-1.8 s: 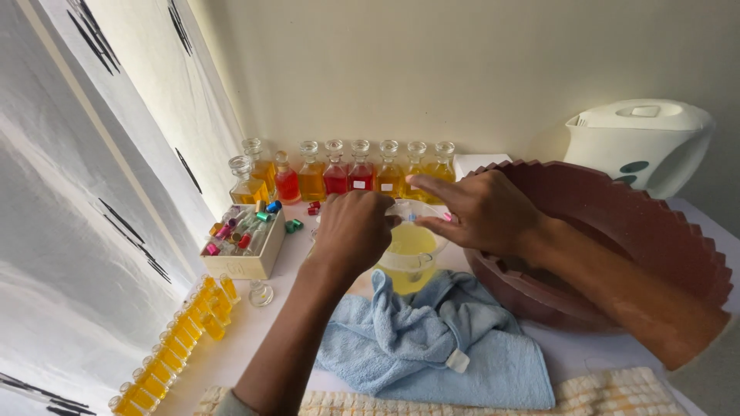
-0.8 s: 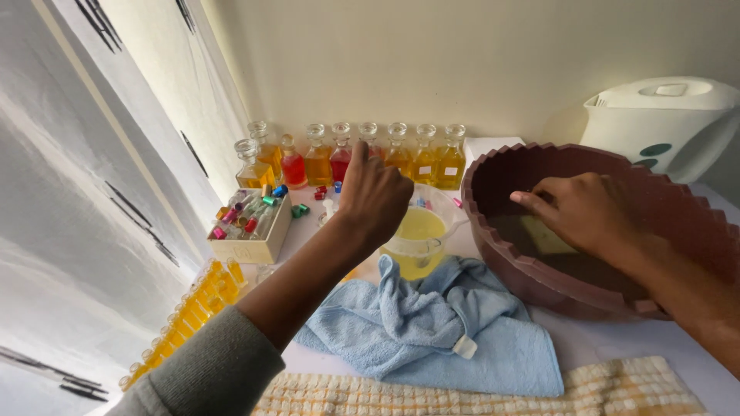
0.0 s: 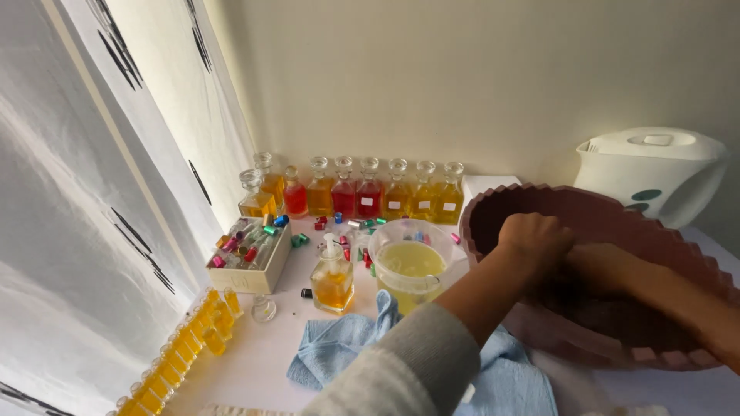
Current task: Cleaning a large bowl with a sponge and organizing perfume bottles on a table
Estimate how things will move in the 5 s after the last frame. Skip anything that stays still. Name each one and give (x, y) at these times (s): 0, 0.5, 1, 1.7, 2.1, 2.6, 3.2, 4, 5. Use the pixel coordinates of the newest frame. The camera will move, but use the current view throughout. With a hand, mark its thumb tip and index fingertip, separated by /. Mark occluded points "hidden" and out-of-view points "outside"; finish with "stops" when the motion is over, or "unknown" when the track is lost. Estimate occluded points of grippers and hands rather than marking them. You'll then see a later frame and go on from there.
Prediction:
green and yellow sponge: (563, 289) (563, 289) (580, 210) (578, 298) (568, 295) (559, 292) stops
left hand: (554, 240)/(566, 246) (540, 259)/(536, 251) (561, 217)/(570, 228) (569, 261)/(543, 238) (543, 270)/(543, 256) (524, 259)/(529, 245) (517, 257)/(521, 250) (542, 247)/(523, 237) (512, 258)/(520, 247)
right hand: (566, 276)/(560, 271) (568, 272)/(566, 282) (568, 187)/(581, 195) (586, 278)/(573, 272) (572, 272)/(562, 274) (575, 277)/(579, 275) (569, 274)/(565, 273) (553, 243)/(546, 213) (544, 246)/(541, 242)

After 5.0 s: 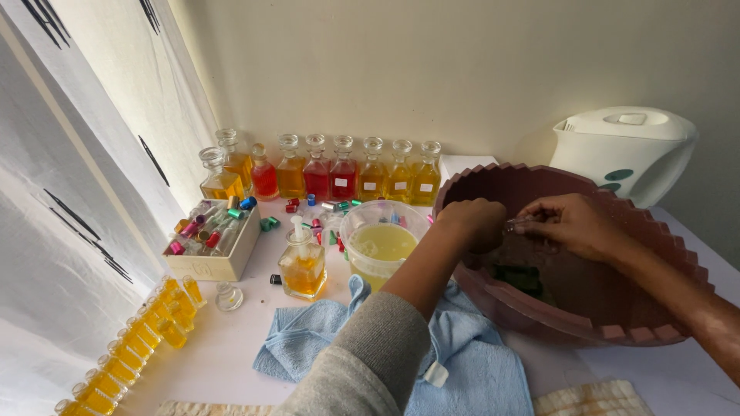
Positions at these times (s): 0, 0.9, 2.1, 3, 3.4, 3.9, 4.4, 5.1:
small clear glass vial: (517, 223) hidden hidden hidden (545, 248) (557, 242) (542, 229) (514, 206)
left hand: (486, 241)/(494, 230) (496, 231)/(492, 222) (513, 233)/(494, 222) (509, 234)/(491, 222) (510, 231)/(491, 218) (510, 230)/(490, 219) (511, 229)/(489, 219) (517, 220)/(504, 219)
right hand: (517, 228)/(515, 224) (544, 255)/(530, 250) (544, 263)/(547, 266) (540, 260)/(551, 258) (547, 252)/(556, 243) (559, 248)/(568, 239) (547, 261)/(553, 261) (526, 207)/(518, 196)

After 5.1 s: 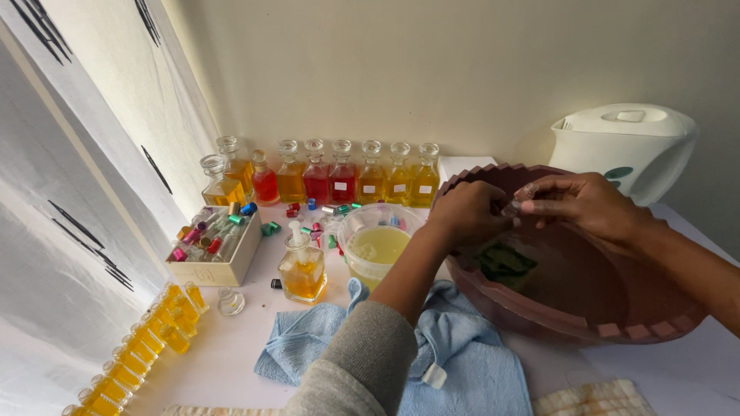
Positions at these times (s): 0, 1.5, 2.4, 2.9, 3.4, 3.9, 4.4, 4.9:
small clear glass vial: (513, 208) (558, 192) (574, 225) (561, 225) (548, 226) (534, 226) (512, 200) (502, 190)
left hand: (516, 222)/(503, 221) (518, 219)/(497, 228) (514, 220)/(493, 230) (514, 218)/(494, 226) (514, 219)/(495, 226) (516, 233)/(495, 227) (513, 222)/(496, 222) (511, 207)/(486, 221)
right hand: (525, 208)/(518, 198) (561, 211)/(555, 185) (587, 228)/(569, 222) (568, 263)/(562, 263) (575, 260)/(566, 263) (530, 224)/(533, 229) (509, 214)/(507, 213) (511, 229)/(500, 171)

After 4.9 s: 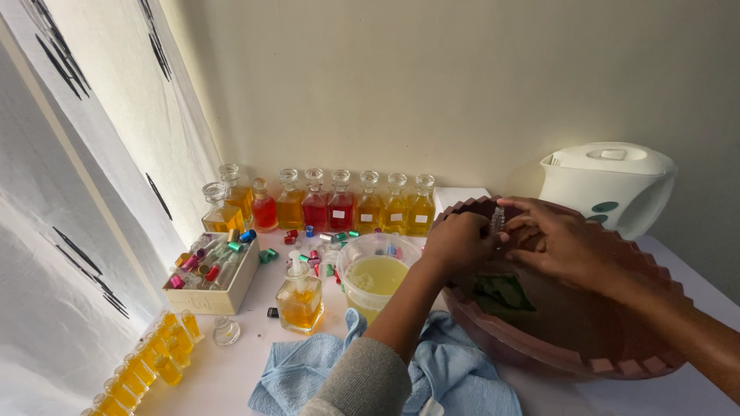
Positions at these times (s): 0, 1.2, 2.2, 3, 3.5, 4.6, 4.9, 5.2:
small clear glass vial: (497, 220) (520, 226) (514, 225) (499, 216) (501, 214) (545, 199) (545, 212) (575, 177)
left hand: (506, 236)/(482, 249) (497, 255)/(485, 250) (496, 254)/(488, 244) (507, 233)/(482, 247) (513, 229)/(485, 248) (507, 243)/(485, 255) stops
right hand: (506, 257)/(495, 202) (527, 229)/(514, 220) (510, 237)/(513, 224) (503, 253)/(504, 195) (511, 228)/(500, 196) (546, 223)/(563, 204) (547, 222)/(549, 202) (572, 200)/(589, 154)

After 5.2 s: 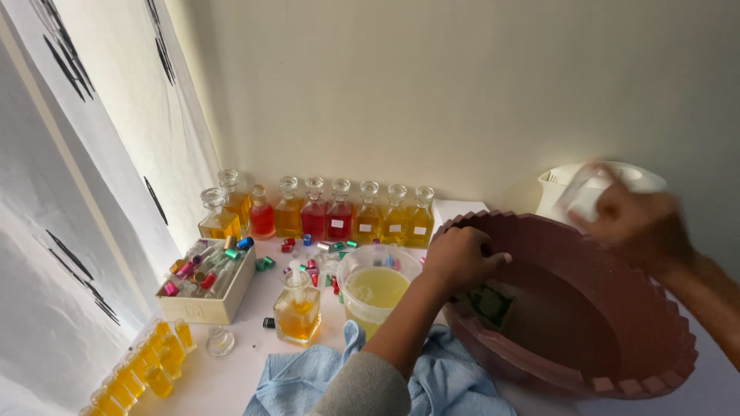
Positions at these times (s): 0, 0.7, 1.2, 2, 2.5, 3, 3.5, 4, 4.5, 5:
small clear glass vial: (577, 191) (555, 216) (537, 268) (549, 219) (559, 212) (557, 216) (594, 178) (662, 153) (624, 164) (678, 173)
right hand: (573, 214)/(591, 169) (561, 229)/(558, 216) (548, 281)/(535, 250) (540, 239)/(576, 242) (549, 236)/(576, 196) (553, 237)/(578, 193) (572, 198)/(626, 154) (623, 162)/(688, 139) (593, 174)/(647, 154) (644, 180)/(703, 155)

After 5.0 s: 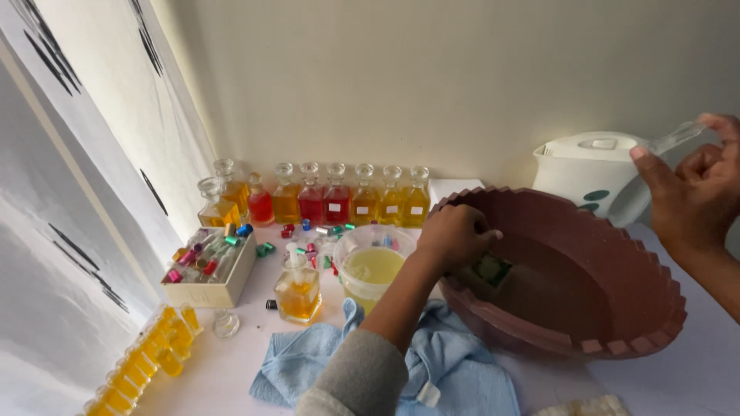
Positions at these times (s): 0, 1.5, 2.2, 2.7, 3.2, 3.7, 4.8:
small clear glass vial: (674, 138) hidden hidden (538, 218) (528, 219) (529, 235) hidden
right hand: (640, 147)/(699, 118) (559, 273)/(538, 271) (559, 297)/(560, 299) (528, 228)/(535, 234) (519, 237)/(530, 232) (536, 233)/(533, 228) (531, 302)/(533, 292)

